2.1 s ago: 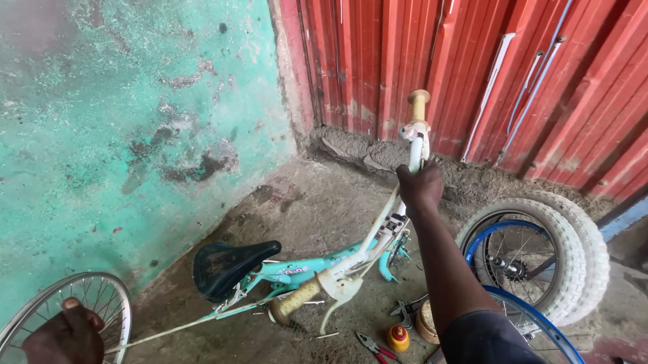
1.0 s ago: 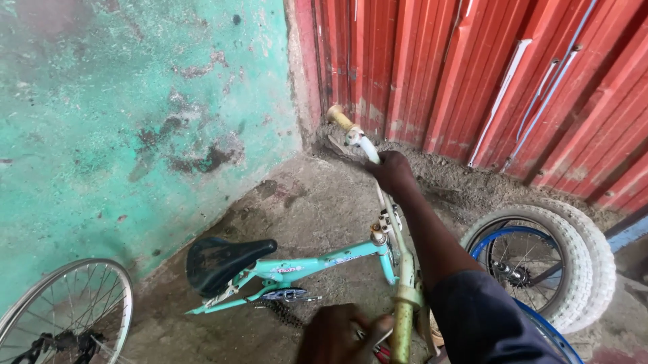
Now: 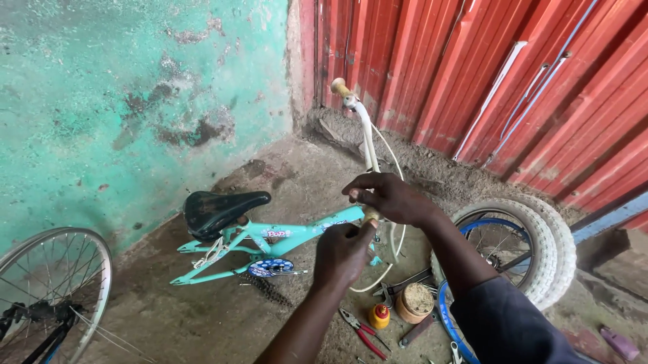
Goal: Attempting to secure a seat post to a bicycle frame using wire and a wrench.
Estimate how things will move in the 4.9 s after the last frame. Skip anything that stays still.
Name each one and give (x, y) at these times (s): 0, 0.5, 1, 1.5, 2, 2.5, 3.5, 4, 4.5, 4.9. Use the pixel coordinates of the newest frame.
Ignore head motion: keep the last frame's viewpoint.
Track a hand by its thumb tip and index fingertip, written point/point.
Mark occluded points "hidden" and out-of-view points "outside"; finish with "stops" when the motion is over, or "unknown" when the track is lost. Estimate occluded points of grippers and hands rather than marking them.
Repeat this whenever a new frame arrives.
turquoise child's bicycle frame: (309, 231) (308, 231) (306, 234) (273, 233) (269, 236) (280, 235) (301, 232) (298, 238) (291, 236) (308, 236)
white brake cable: (402, 233) (402, 233) (402, 233) (402, 233) (402, 233) (402, 233) (402, 233) (402, 233) (342, 291) (346, 265)
left hand: (372, 227)/(369, 252) (371, 213)/(380, 252) (370, 248)/(362, 266) (321, 214)/(325, 248) (325, 218)/(331, 246) (332, 225)/(337, 247) (342, 233)/(346, 256) (354, 230)/(358, 255) (242, 245)/(242, 247) (191, 229)/(205, 231)
right hand: (353, 193)/(350, 199) (367, 176)/(361, 188) (350, 195)/(362, 215) (329, 175)/(346, 199) (322, 179)/(337, 195) (371, 168)/(370, 183) (361, 167)/(362, 161) (363, 163)/(367, 168) (366, 190)/(369, 180) (377, 192)/(375, 181)

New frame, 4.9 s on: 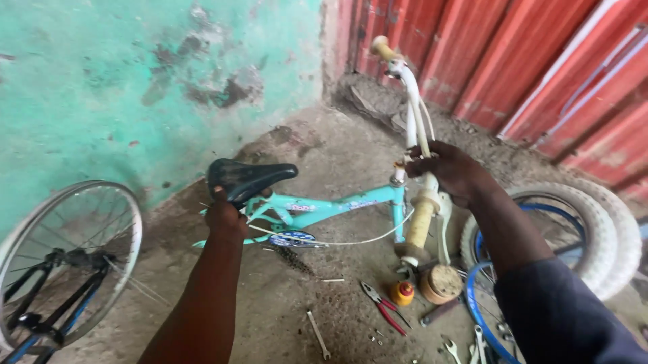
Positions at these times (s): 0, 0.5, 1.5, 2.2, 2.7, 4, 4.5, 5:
turquoise child's bicycle frame: (334, 207) (331, 221) (338, 223) (337, 224) (348, 228) (348, 231) (354, 233) (341, 225)
white brake cable: (370, 240) (387, 250) (397, 254) (396, 238) (416, 236) (412, 237) (434, 232) (470, 185)
left hand: (214, 190)/(227, 194) (214, 202)/(213, 223) (236, 229)/(236, 243) (231, 232)/(229, 247) (243, 247)/(251, 247) (252, 261)/(258, 253) (260, 275)/(275, 278) (328, 266)/(338, 259)
right hand: (416, 166)/(414, 154) (438, 162)/(429, 154) (412, 165)/(412, 165) (416, 177)/(414, 148) (486, 175)/(492, 148) (531, 197)/(524, 157) (520, 197)/(539, 144) (420, 248)/(408, 229)

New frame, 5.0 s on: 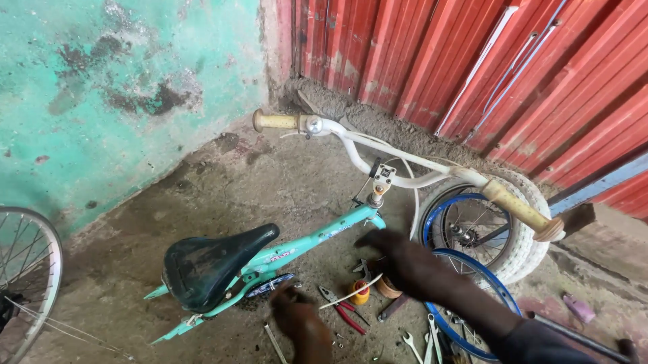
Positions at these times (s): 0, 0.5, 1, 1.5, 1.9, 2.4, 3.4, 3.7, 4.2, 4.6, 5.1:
white brake cable: (416, 207) (439, 193) (414, 182) (455, 182) (466, 146) (463, 198) (446, 185) (442, 183) (435, 183) (430, 183) (423, 185)
left hand: (280, 290)/(291, 281) (304, 232)/(314, 221) (289, 239)/(313, 255) (297, 237)/(320, 250) (345, 225)/(352, 226) (347, 208)/(354, 207) (336, 230)/(336, 230) (331, 230)/(326, 227) (337, 236)/(316, 216) (333, 238)/(311, 219) (327, 231)/(310, 219)
right hand: (373, 267)/(360, 246) (361, 250)/(357, 250) (347, 252)/(350, 255) (367, 262)/(358, 252) (387, 230)/(384, 224) (392, 214)/(391, 211) (383, 205)/(384, 204) (374, 207)/(374, 205) (368, 211)/(368, 208) (362, 213)/(361, 210) (359, 215)/(358, 211)

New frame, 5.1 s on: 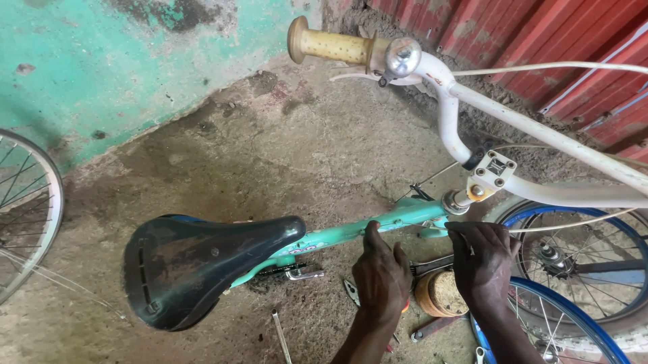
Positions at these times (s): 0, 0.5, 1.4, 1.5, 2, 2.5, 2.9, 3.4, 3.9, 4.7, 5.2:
white brake cable: (587, 221) (577, 225) (566, 220) (566, 217) (571, 215) (611, 218) (596, 220) outside (636, 222) (622, 239) (559, 215)
left hand: (395, 245)/(374, 224) (404, 247)/(379, 225) (398, 254)/(367, 227) (397, 254)/(365, 227) (361, 247)/(349, 235) (354, 238)/(345, 237) (348, 243)/(347, 244) (350, 240)/(350, 249) (347, 241)/(348, 247) (340, 274)/(335, 278) (327, 264)/(323, 271)
right hand: (450, 236)/(450, 229) (448, 239)/(447, 230) (439, 235)/(439, 229) (435, 232)/(434, 227) (429, 233)/(432, 220) (431, 236)/(439, 222) (501, 236)/(488, 237) (500, 220)/(490, 216) (497, 215)/(488, 213) (439, 216)/(435, 216) (377, 239)/(379, 229)

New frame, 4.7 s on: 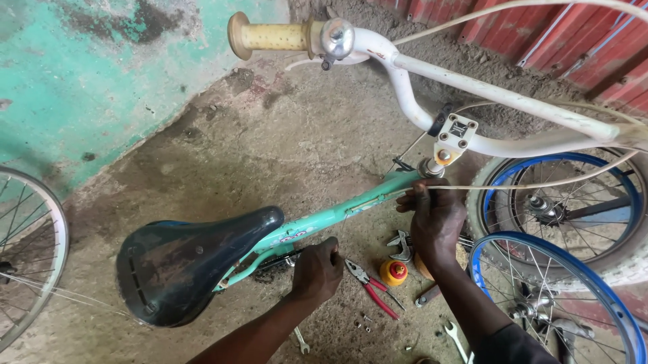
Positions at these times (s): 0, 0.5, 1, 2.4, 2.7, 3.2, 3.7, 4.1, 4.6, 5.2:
turquoise child's bicycle frame: (324, 218) (324, 218) (324, 218) (324, 218) (324, 218) (348, 231) (341, 239) (340, 237) (348, 234) (349, 237)
white brake cable: (577, 180) (521, 167) (508, 164) (512, 141) (533, 134) (539, 164) (534, 156) (535, 160) stops
left hand: (335, 257)/(331, 261) (322, 250)/(319, 256) (321, 249)/(318, 254) (294, 262)/(290, 263) (308, 303)/(291, 284) (294, 243)/(254, 213) (291, 240)/(250, 223) stops
right hand: (416, 187)/(413, 187) (363, 218)/(364, 209) (360, 205)/(363, 209) (442, 170)/(433, 174) (449, 166)/(439, 168) (362, 283)/(356, 286) (316, 250)/(312, 247) (328, 241)/(322, 241) (327, 230)/(327, 232) (326, 231)/(330, 236)

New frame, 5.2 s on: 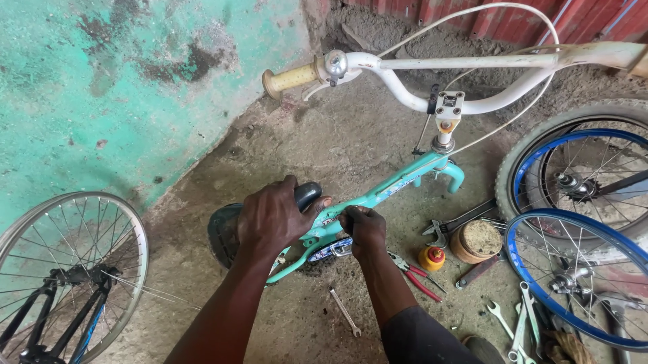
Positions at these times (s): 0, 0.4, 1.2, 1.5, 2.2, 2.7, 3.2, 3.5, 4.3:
white brake cable: (516, 116) (515, 118) (506, 122) (505, 121) (492, 124) (471, 123) (458, 129) stops
right hand: (350, 208)/(354, 211) (342, 212)/(345, 215) (365, 197)/(363, 207) (357, 201)/(356, 211) (320, 218)/(317, 221) (300, 250)/(298, 248) (283, 266)/(281, 266) (268, 289)/(266, 285) (266, 258)/(258, 266)

